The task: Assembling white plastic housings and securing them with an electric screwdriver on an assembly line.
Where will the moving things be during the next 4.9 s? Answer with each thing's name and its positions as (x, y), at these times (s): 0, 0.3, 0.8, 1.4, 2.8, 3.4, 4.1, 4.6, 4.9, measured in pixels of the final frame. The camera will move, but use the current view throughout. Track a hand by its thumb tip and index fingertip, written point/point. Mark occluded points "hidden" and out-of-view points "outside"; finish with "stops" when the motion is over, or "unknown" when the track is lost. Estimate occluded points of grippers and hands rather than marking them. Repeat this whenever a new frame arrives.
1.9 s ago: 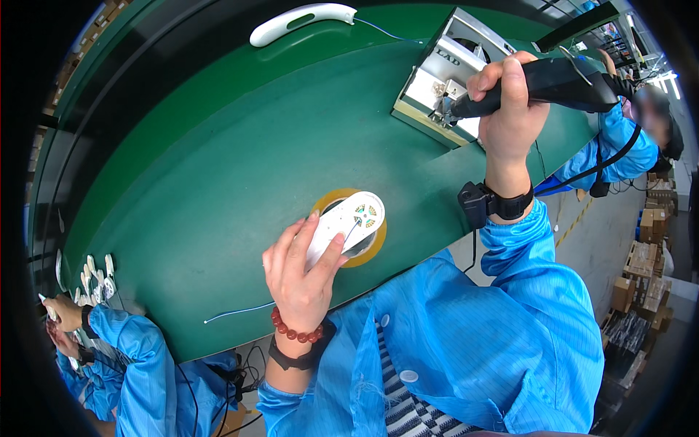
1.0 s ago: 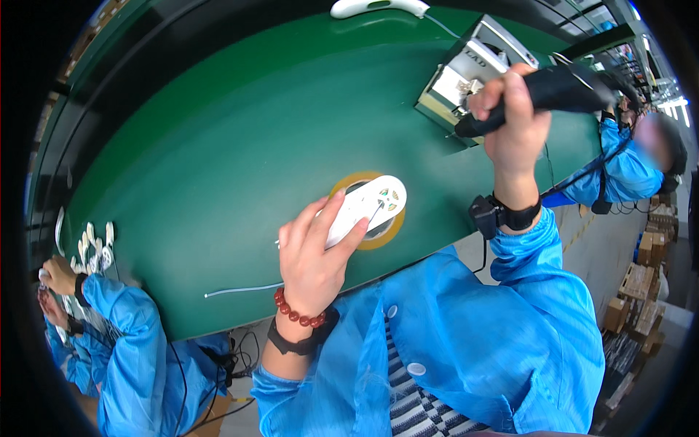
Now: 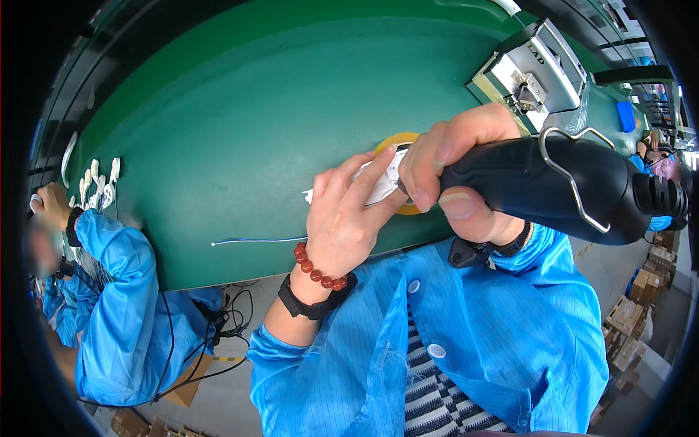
black electric screwdriver: (546, 186) (549, 208) (523, 213) (535, 130) hidden hidden (469, 52) (481, 61) (479, 61)
white plastic housing with blue wire: (368, 182) (367, 187) (366, 181) (401, 216) outside stops
left hand: (383, 208)/(400, 189) (383, 213)/(401, 193) (382, 214)/(391, 198) (396, 207)/(395, 157) outside/(403, 411) (310, 383)/(346, 329) (376, 77)/(372, 79) stops
right hand: (428, 232)/(432, 160) (416, 246)/(427, 176) (404, 229)/(424, 196) (510, 120)/(514, 110) (569, 318)/(548, 326) unknown

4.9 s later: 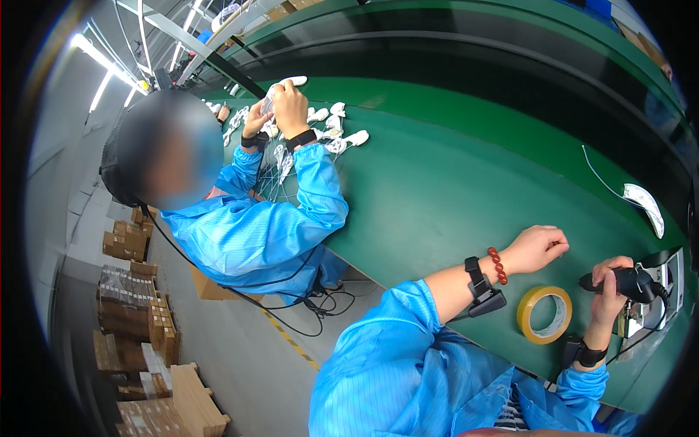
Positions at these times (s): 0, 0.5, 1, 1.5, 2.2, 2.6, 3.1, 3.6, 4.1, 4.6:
black electric screwdriver: (624, 283) (634, 255) (631, 259) (619, 276) (623, 274) (623, 274) (619, 278) (620, 280) (625, 276) (627, 273)
right hand: (608, 269)/(613, 264) (621, 244)/(621, 239) (615, 248)/(616, 240) (595, 268)/(602, 263) (604, 264)/(609, 259) (601, 265)/(608, 257) (601, 266)/(607, 260) (599, 268)/(607, 261) (606, 265)/(612, 257) (613, 261)/(616, 255)

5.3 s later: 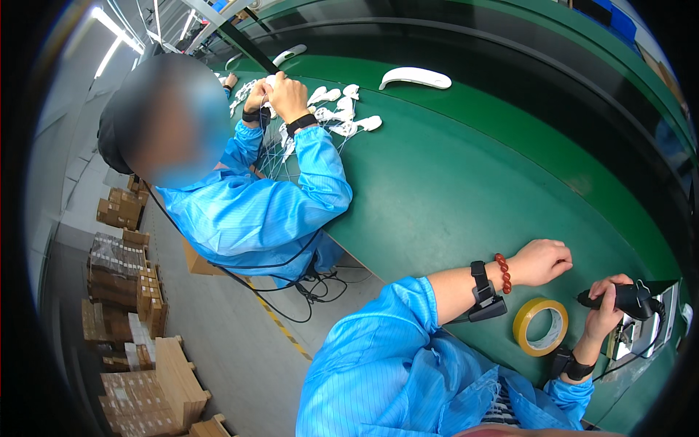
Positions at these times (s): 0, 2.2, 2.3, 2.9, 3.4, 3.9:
left hand: (566, 267)/(563, 265) (568, 265)/(565, 264) (568, 265)/(565, 264) (567, 267)/(563, 266) (567, 267)/(563, 266) (568, 247)/(564, 252)

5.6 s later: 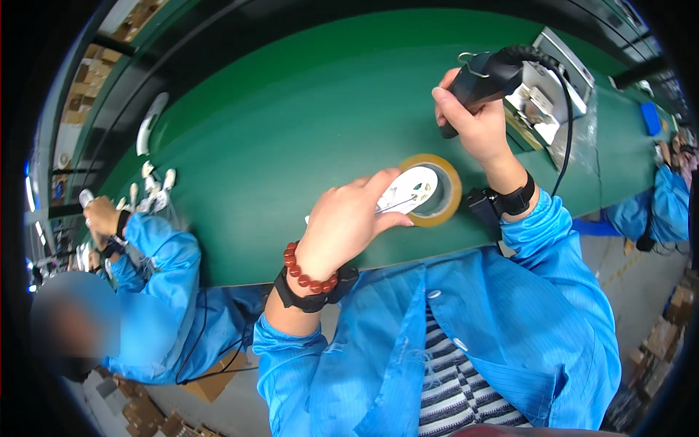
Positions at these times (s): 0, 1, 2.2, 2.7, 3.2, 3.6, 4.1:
black electric screwdriver: (481, 85) (609, 106) (548, 153) (532, 144) (540, 149) (634, 126) (639, 133)
white plastic housing with blue wire: (382, 200) (416, 205) (404, 204) (402, 206) (391, 211) (388, 213) (382, 224)
left hand: (408, 221)/(396, 178) (434, 233)/(436, 173) (444, 213)/(419, 167) (441, 216)/(417, 171) (436, 219)/(411, 177) (421, 229)/(398, 180) (415, 240)/(393, 189)
right hand: (439, 98)/(443, 95) (579, 83)/(577, 79) (475, 165)/(477, 123) (445, 154)/(452, 124) (413, 171)/(429, 139) (618, 94)/(611, 85) (608, 97)/(604, 90)

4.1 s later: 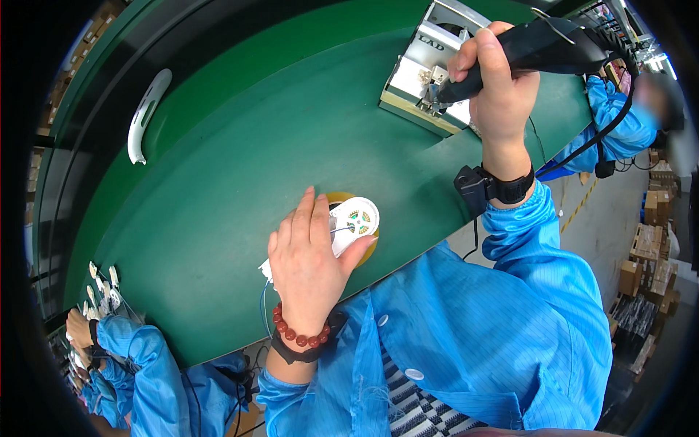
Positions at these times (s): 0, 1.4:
black electric screwdriver: (524, 55) (402, 279)
white plastic housing with blue wire: (325, 236) (309, 252)
left hand: (362, 240)/(324, 200) (346, 248)/(313, 208)
right hand: (485, 39)/(481, 36) (368, 316)/(354, 248)

